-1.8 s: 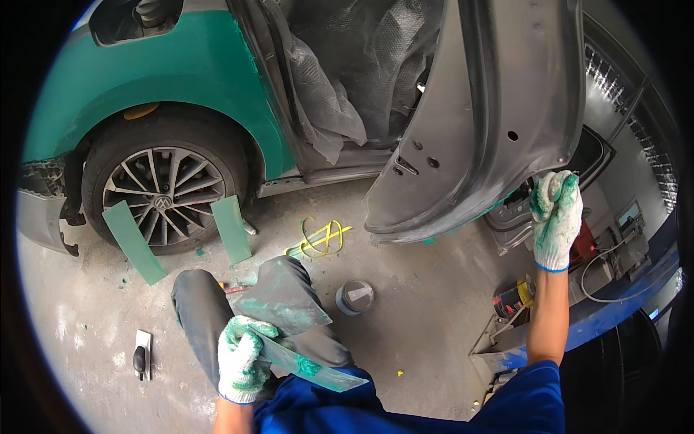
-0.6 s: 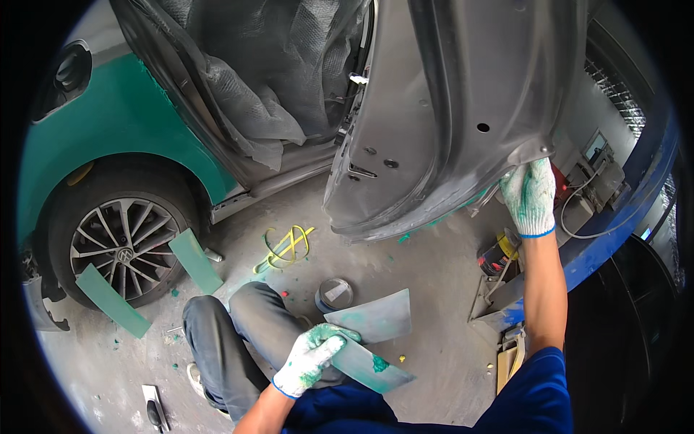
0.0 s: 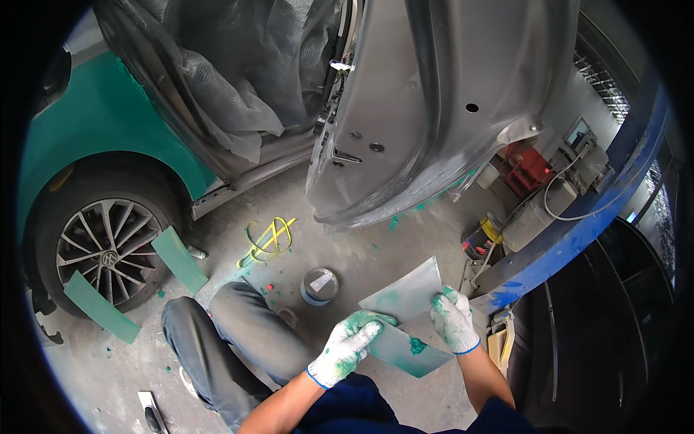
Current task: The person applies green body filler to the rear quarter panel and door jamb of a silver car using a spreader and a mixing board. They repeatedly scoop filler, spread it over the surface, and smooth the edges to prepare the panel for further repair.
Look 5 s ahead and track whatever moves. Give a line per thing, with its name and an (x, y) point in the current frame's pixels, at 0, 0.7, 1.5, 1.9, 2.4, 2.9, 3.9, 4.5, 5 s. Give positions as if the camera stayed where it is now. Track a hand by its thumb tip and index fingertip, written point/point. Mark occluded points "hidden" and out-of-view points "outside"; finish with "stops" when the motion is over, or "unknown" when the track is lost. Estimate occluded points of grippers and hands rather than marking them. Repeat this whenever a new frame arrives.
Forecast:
narrow spreader with lump of green filler: (408, 352) (374, 248) (383, 242) (382, 241) (378, 244) (361, 264) (268, 279) (186, 356) (177, 349)
wide gray steel spreader: (404, 293) (511, 196) (438, 220) (423, 226) (404, 243) (421, 265) (380, 302) (229, 117) (304, 75)
silver rear car door: (439, 98) (439, 98) (439, 98) (439, 98) (439, 98) (439, 98) (439, 98) (408, 57) (408, 57)
left hand: (376, 326)/(386, 324) (348, 232)/(352, 231) (353, 226)/(359, 226) (355, 226)/(360, 224) (353, 228)/(358, 227) (329, 248)/(334, 246) (235, 282)/(243, 275) (151, 359)/(157, 344) (139, 356)/(145, 344)
right hand: (442, 301)/(436, 294) (520, 210)/(529, 187) (443, 229)/(444, 217) (425, 235)/(425, 225) (412, 253)/(406, 241) (423, 262)/(422, 250) (385, 299)/(382, 293) (241, 94)/(241, 96) (334, 59)/(328, 68)

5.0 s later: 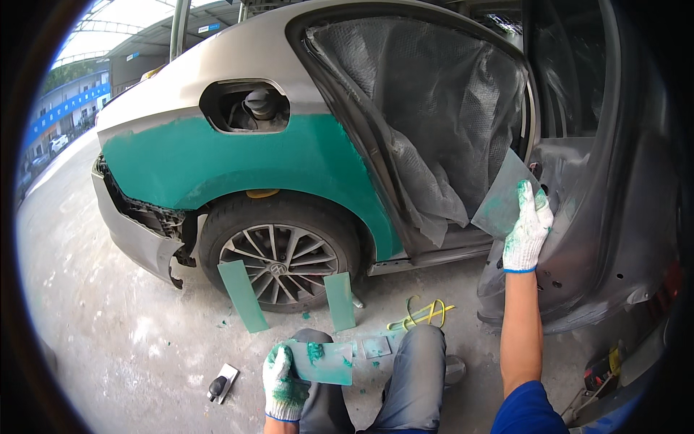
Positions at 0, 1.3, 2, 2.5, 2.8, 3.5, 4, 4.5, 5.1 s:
narrow spreader with lump of green filler: (320, 362) (387, 316) (368, 286) (367, 274) stops
wide gray steel spreader: (505, 196) (613, 297) (448, 188) (365, 129) (361, 131) (362, 144) (367, 151) (368, 158) (370, 156)
silver rear car door: (580, 190) (589, 227) (602, 194) stops
left hand: (283, 349)/(293, 345) (362, 291)/(366, 292) (344, 264)/(350, 267) (336, 259)/(344, 260) stops
right hand: (528, 187)/(523, 193) (627, 287)/(627, 280) (453, 171)/(450, 168) (356, 112)/(365, 109) (350, 113)/(359, 108) (352, 129)/(361, 125) (357, 138)/(367, 133) (361, 145)/(368, 141) (367, 149)/(371, 140)

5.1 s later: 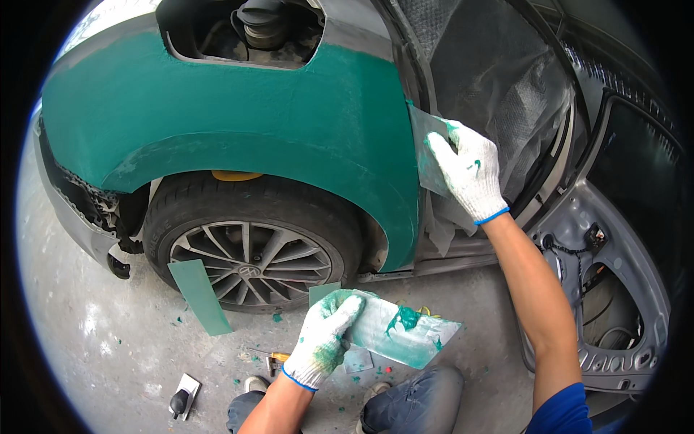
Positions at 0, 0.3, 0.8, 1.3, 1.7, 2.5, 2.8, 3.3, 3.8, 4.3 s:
narrow spreader with lump of green filler: (402, 330) (398, 330) (384, 330) (371, 327) (424, 319) (486, 374) (486, 354) (525, 362) (492, 385) (464, 393)
wide gray steel spreader: (433, 150) (431, 150) (428, 144) (470, 128) (519, 239) (547, 326) (584, 274) (535, 319) (513, 364) (489, 379)
left hand: (357, 302)/(364, 301) (354, 299)/(362, 299) (345, 302)/(349, 300) (334, 297)/(339, 296) (385, 279)/(390, 277) (461, 332)/(455, 316) (445, 319)/(452, 305) (501, 328)/(494, 318) (465, 341)/(464, 328) (439, 354)/(430, 334)
right hand: (435, 137)/(437, 124) (435, 139)/(437, 126) (433, 139)/(437, 131) (482, 127)/(484, 118) (533, 211)/(509, 192) (540, 326)/(515, 275) (588, 248)/(555, 233) (534, 296)/(500, 253) (510, 355)/(505, 283) (482, 368)/(493, 304)

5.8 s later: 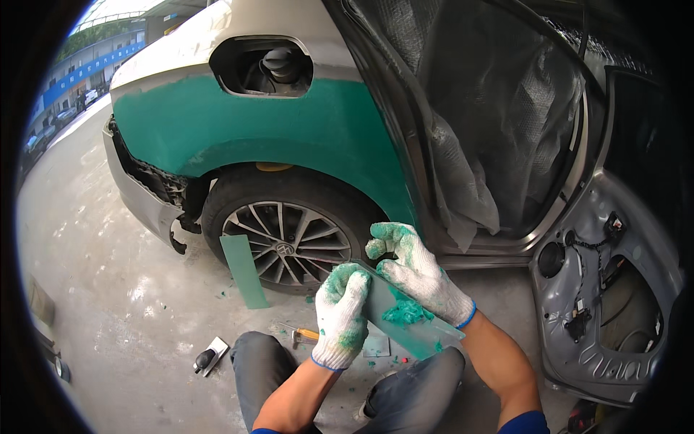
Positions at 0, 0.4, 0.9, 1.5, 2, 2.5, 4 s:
narrow spreader with lump of green filler: (406, 317) (356, 272) (353, 276) (329, 270) (321, 265) (317, 265) (315, 274)
wide gray steel spreader: (407, 295) (435, 275) (408, 304) (431, 158) (399, 126) (397, 126) (414, 163)
left hand: (359, 274)/(363, 267) (308, 237)/(321, 238) (326, 242)/(332, 243) (315, 240)/(313, 250) (308, 237)/(305, 246) (303, 238)/(305, 244) (302, 240)/(303, 249)
right hand: (379, 268)/(378, 232) (424, 255)/(393, 252) (399, 283)/(391, 275) (433, 149)/(437, 147) (398, 115)/(407, 109) (396, 116)/(406, 110) (416, 158)/(421, 152)

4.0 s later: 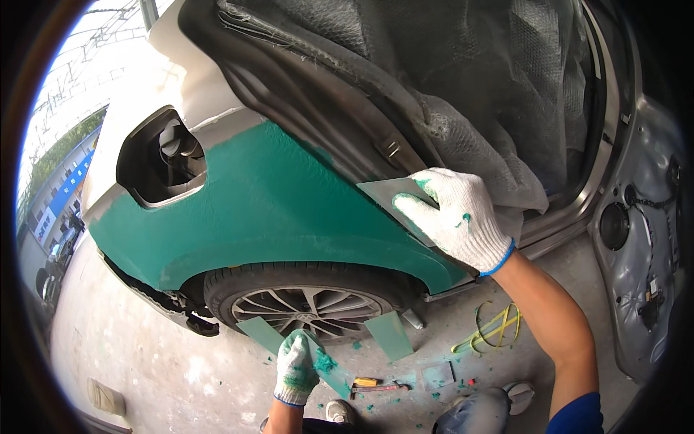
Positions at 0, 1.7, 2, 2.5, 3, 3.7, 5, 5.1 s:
narrow spreader with lump of green filler: (329, 369) (333, 375) (374, 381) (338, 353) (333, 354) (330, 356) (338, 353) (338, 355)
wide gray steel spreader: (407, 208) (437, 287) (396, 364) (420, 229) (422, 236) (464, 261) (367, 157) (362, 156)
left hand: (301, 337)/(309, 340) (308, 342)/(315, 342) (344, 329)/(347, 336) (323, 322)/(325, 334) (318, 325)/(321, 337) (315, 324)/(324, 336) (323, 330)/(329, 335) (322, 331)/(328, 335)
right hand: (406, 201)/(414, 182) (435, 252)/(433, 252) (381, 351)/(372, 343) (410, 195)/(415, 210) (406, 205)/(415, 217) (450, 239)/(465, 247) (344, 122)/(347, 135) (339, 122)/(343, 135)

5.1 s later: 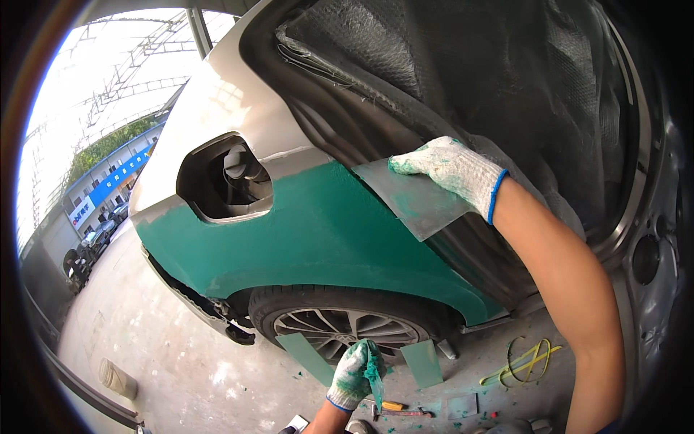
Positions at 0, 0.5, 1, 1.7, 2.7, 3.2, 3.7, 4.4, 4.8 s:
narrow spreader with lump of green filler: (373, 374) (370, 376) (369, 378) (364, 379) (374, 380) (374, 381) (365, 391) (438, 365) (453, 382)
wide gray steel spreader: (415, 196) (423, 208) (442, 217) (489, 270) (487, 288) (481, 294) (523, 312) (496, 365) (474, 392)
left hand: (362, 351)/(367, 356) (359, 353)/(365, 355) (362, 349)/(364, 357) (357, 352)/(362, 357) (374, 348)/(373, 363) (372, 352)/(373, 362) (364, 357)/(367, 363) (402, 357)/(405, 354) (440, 390)/(440, 384)
right hand: (396, 165)/(399, 175) (404, 180)/(412, 188) (419, 190)/(435, 201) (471, 249)/(489, 253) (481, 267)/(496, 271) (475, 270)/(491, 280) (517, 290)/(519, 296) (504, 355)/(507, 361) (488, 377)/(484, 382)

